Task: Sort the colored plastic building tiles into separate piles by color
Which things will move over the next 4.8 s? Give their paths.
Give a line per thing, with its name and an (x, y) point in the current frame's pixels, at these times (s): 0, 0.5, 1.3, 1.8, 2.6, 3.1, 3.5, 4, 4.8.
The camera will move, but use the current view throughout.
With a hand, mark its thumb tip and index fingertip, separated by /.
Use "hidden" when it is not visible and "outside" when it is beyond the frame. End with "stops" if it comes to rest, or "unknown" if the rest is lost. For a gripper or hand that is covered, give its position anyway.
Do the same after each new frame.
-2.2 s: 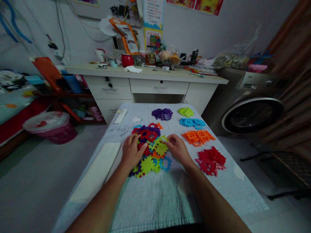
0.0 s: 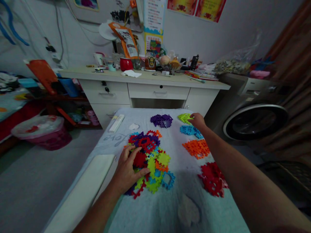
red open-frame tile: (143, 142) (143, 142) (143, 142) (143, 142) (143, 142) (144, 142) (146, 140) (155, 134) (181, 129)
left hand: (146, 168)/(141, 149) (141, 161)/(139, 148) (141, 160)/(139, 148) (141, 160)/(139, 149) (141, 157)/(136, 146) (142, 157)/(137, 145) (141, 149)/(135, 138) (142, 137)/(140, 136) (141, 137)/(140, 136)
right hand: (189, 120)/(190, 118) (188, 115)/(190, 114) (186, 116)/(189, 113) (188, 118)/(185, 116) (181, 119)/(178, 115) (146, 147)/(145, 139) (149, 145)/(146, 139) (161, 138)/(157, 133) (182, 134)/(181, 131)

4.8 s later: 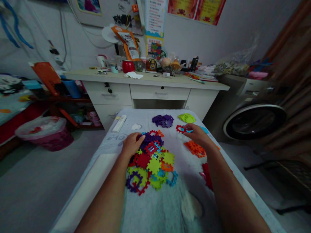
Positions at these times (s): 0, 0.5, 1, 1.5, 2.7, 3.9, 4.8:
red open-frame tile: (182, 129) (213, 156) (214, 168) (212, 169) hidden hidden hidden
lime green square tile: (168, 158) (168, 158) (168, 158) (168, 158) (169, 151) (188, 130) (188, 121)
left hand: (144, 136)/(143, 136) (143, 136)/(141, 137) (144, 140)/(142, 137) (143, 139)/(142, 137) (142, 138)/(140, 135) (142, 144)/(139, 140) (141, 144)/(139, 140)
right hand: (184, 133)/(183, 130) (218, 162)/(211, 153) (221, 172)/(213, 166) (221, 174)/(214, 170) (174, 154)/(171, 159) (186, 136)/(187, 127) unknown

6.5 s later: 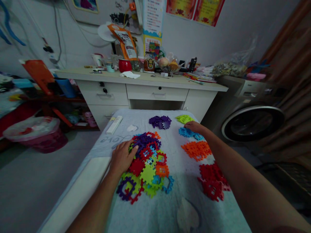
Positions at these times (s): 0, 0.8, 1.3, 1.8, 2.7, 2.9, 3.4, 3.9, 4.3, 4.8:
orange open-frame tile: (154, 135) (154, 135) (154, 135) (154, 135) (154, 135) (154, 135) (160, 138) (194, 134) (208, 141) (212, 145)
right hand: (186, 127)/(184, 129) (188, 129)/(185, 125) (190, 135)/(185, 127) (193, 135)/(192, 130) (181, 133)/(181, 129) (167, 137)/(164, 135) (164, 137)/(161, 137) (197, 133)/(194, 134) (210, 141)/(209, 141) (217, 144)/(216, 143)

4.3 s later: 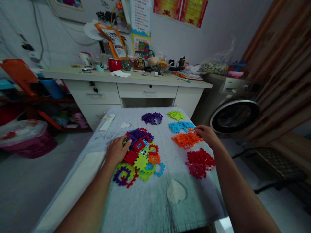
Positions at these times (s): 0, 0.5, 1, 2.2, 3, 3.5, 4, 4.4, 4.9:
orange open-frame tile: (193, 131) (197, 135) (198, 137) hidden hidden hidden hidden hidden hidden
purple open-frame tile: hidden hidden hidden (151, 139) (150, 139) (151, 136) (153, 126) (150, 122) (147, 122)
right hand: (195, 131)/(194, 131) (202, 133)/(201, 133) (201, 134)/(199, 135) (153, 140)/(152, 135) (153, 141)/(151, 137) (153, 138)/(154, 135) (155, 126)/(157, 126) (151, 123)/(153, 121) (151, 127)/(148, 125)

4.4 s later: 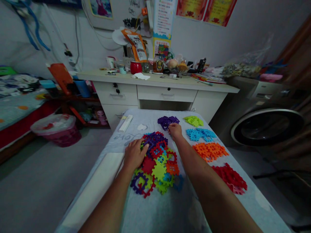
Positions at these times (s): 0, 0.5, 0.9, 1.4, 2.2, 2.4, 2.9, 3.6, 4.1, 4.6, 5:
red square frame tile: hidden (161, 134) (161, 134) (160, 134) (163, 132) (164, 131) (160, 134) (165, 138) (159, 139) (169, 144) (223, 163)
right hand: (169, 127)/(170, 126) (168, 131)/(165, 129) (165, 133)/(162, 131) (163, 136)/(161, 136) (166, 133)/(167, 131) (168, 132)/(168, 130) (165, 136)/(163, 134) (167, 140)/(167, 139) (160, 141)/(164, 144) (171, 149)/(172, 143) (223, 168)/(220, 160)

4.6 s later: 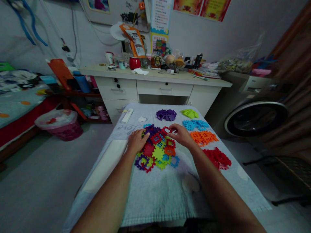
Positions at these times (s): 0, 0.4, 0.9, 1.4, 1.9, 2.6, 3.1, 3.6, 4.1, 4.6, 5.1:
red square frame tile: (166, 131) (211, 145) (223, 155) (220, 154) (222, 155) hidden hidden hidden hidden hidden hidden
red window tile with cross: (156, 138) (156, 138) (156, 138) (156, 138) (156, 138) (156, 138) (157, 140) (158, 140) (180, 138) (212, 153) (214, 153)
right hand: (168, 135)/(169, 130) (211, 149)/(209, 143) (228, 161)/(222, 153) (224, 156)/(217, 150) (226, 161)/(220, 153) (193, 149)/(189, 143) (161, 143)/(155, 133) (159, 143)/(158, 135) (183, 135)/(182, 132) (216, 150)/(214, 149) (215, 149)/(212, 148)

